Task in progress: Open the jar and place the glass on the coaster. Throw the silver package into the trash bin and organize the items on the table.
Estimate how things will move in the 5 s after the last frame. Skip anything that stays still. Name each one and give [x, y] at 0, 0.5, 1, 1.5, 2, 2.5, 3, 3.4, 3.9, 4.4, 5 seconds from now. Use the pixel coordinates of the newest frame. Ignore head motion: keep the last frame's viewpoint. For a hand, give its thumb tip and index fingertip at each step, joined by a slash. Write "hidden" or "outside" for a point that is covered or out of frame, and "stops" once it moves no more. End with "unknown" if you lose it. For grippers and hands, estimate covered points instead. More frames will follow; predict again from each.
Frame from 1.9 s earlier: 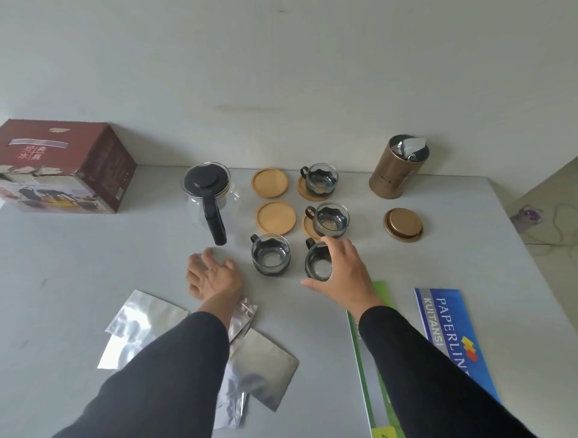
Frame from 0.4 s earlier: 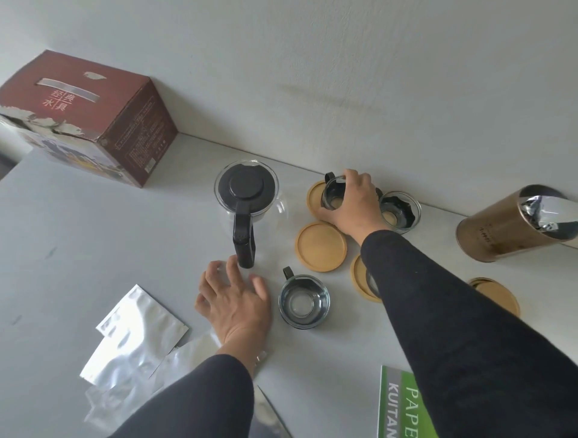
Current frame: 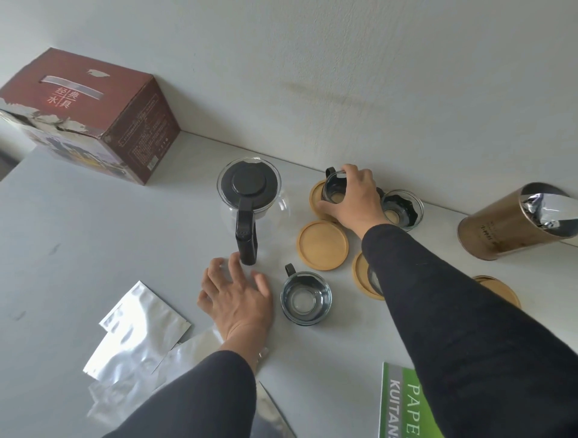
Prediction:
glass cup with black handle: [306, 297] [306, 297] [300, 300] [331, 246] [331, 237] [321, 251] [325, 254] stops
bunch of silver foil packets: [161, 363] [161, 363] [161, 363] [161, 363] [161, 363] [161, 363] [161, 363] [161, 363] [161, 363] [196, 397] [186, 406]
left hand: [253, 274]/[236, 257] [253, 274]/[238, 258] [252, 274]/[238, 259] [251, 274]/[238, 259] [251, 272]/[237, 257] [251, 272]/[238, 257] [251, 272]/[239, 259] [246, 276]/[239, 267] [160, 315]/[159, 298] [174, 354]/[121, 309] [181, 378]/[161, 328]
right hand: [318, 203]/[342, 167] [307, 213]/[327, 187] [277, 325]/[295, 275] [315, 263]/[333, 222] [309, 254]/[333, 205] [310, 271]/[317, 209] [318, 286]/[336, 221] [313, 306]/[353, 238] [257, 350]/[300, 291] [241, 422]/[313, 390] [172, 376]/[236, 376]

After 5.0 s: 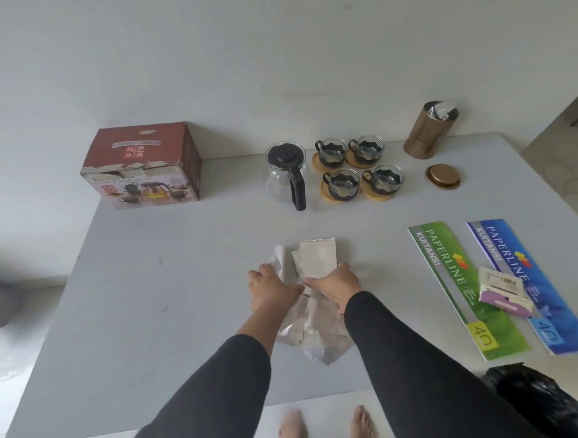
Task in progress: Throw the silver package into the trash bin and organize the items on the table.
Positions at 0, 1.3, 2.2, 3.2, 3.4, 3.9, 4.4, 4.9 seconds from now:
bunch of silver foil packets: [312, 303] [319, 303] [313, 320] [311, 315] [313, 313] [309, 287] [326, 270] [464, 305]
left hand: [301, 284]/[268, 270] [288, 277]/[273, 272] [308, 329]/[266, 280] [306, 325]/[296, 293] [305, 319]/[297, 288] [309, 286]/[292, 269] [329, 274]/[314, 256] [505, 320]/[477, 289]
right hand: [298, 279]/[331, 273] [333, 259]/[348, 262] [303, 333]/[350, 295] [309, 324]/[333, 297] [308, 325]/[331, 296] [311, 300]/[323, 290] [328, 282]/[340, 273] [503, 333]/[514, 325]

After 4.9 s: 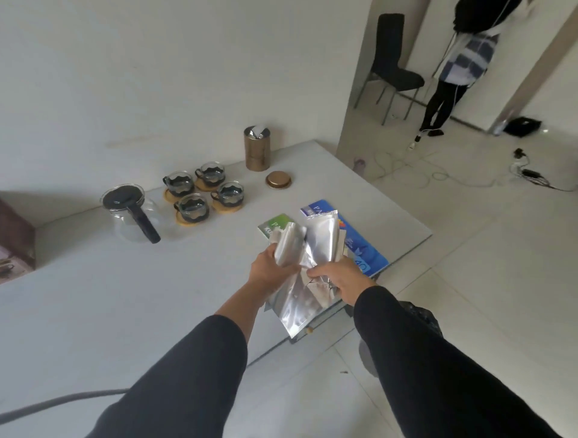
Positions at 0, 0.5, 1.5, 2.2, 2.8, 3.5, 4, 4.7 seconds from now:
bunch of silver foil packets: [305, 269] [444, 298] [408, 327] [396, 347] [396, 347] hidden hidden hidden
green receipt book: [275, 226] [275, 226] [275, 226] [275, 226] [275, 226] [301, 260] [296, 247] [303, 255]
blue receipt book: [352, 240] [352, 240] [352, 240] [352, 240] [352, 240] [339, 235] [342, 240] [329, 224]
small white and purple box: [328, 248] [328, 248] [328, 248] [328, 248] [328, 248] [328, 248] [344, 240] [326, 222]
left hand: [303, 264]/[288, 251] [472, 288]/[455, 278] [431, 306]/[411, 295] [435, 289]/[417, 278] [412, 207]/[392, 203] [315, 243]/[300, 240] [338, 235]/[316, 232] [319, 214]/[294, 216]
right hand: [305, 273]/[318, 266] [485, 303]/[490, 297] [446, 308]/[450, 309] [446, 285]/[449, 284] [424, 203]/[422, 204] [340, 233]/[349, 226] [336, 218]/[342, 226] [324, 199]/[324, 200]

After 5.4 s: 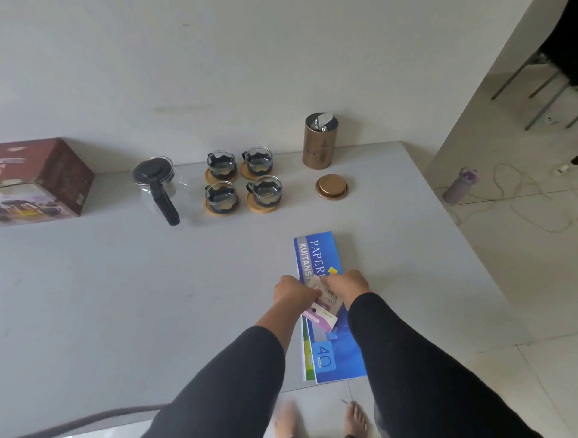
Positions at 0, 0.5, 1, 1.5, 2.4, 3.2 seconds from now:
green receipt book: [309, 352] [346, 318] [390, 250] hidden hidden hidden
blue receipt book: [329, 307] [373, 271] [402, 212] [378, 180] [370, 180] [374, 166]
small white and purple box: [323, 303] [366, 271] [399, 208] [377, 171] [372, 166] [372, 155]
left hand: [319, 289]/[301, 289] [370, 251]/[346, 251] [393, 193]/[376, 197] [369, 164]/[355, 166] [358, 153]/[344, 153] [355, 145]/[350, 150]
right hand: [320, 280]/[327, 287] [375, 240]/[382, 251] [398, 184]/[406, 189] [375, 154]/[378, 160] [374, 143]/[372, 148] [371, 142]/[367, 145]

